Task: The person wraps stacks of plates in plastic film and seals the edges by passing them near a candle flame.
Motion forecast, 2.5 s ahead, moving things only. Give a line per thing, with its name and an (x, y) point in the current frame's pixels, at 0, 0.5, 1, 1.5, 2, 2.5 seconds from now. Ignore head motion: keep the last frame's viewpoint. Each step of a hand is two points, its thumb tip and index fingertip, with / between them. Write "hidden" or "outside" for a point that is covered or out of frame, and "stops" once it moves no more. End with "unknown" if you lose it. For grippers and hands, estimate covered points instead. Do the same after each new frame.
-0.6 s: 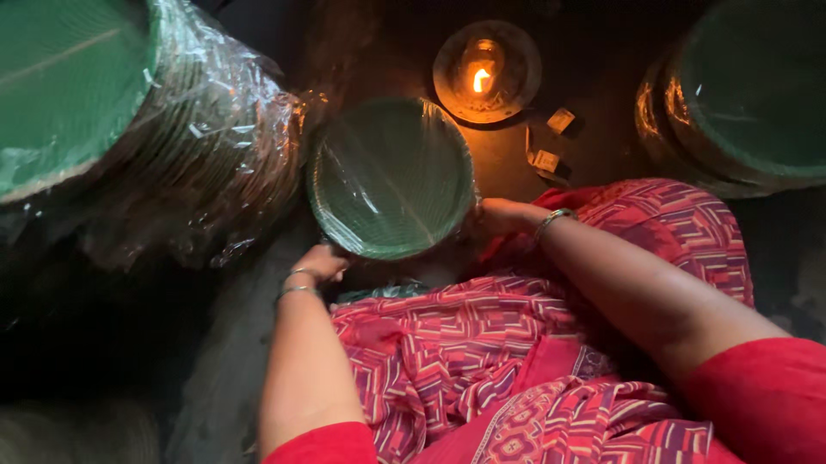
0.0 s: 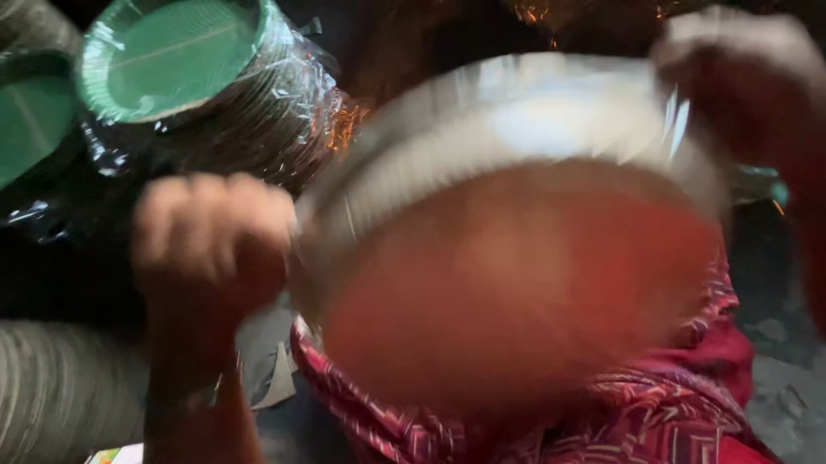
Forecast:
plastic-wrapped stack of green plates: (510, 238) (367, 106) (323, 21) (438, 151) (458, 185) (485, 184)
left hand: (280, 198)/(272, 201) (200, 167)/(188, 166) (238, 142)/(222, 129) (344, 104)/(346, 99) (375, 146)/(373, 149) (412, 138)/(407, 144)
right hand: (608, 167)/(594, 159) (559, 101)/(555, 98) (475, 111)/(466, 112) (519, 91)/(512, 99) (518, 119)/(531, 108) (536, 118)/(553, 114)

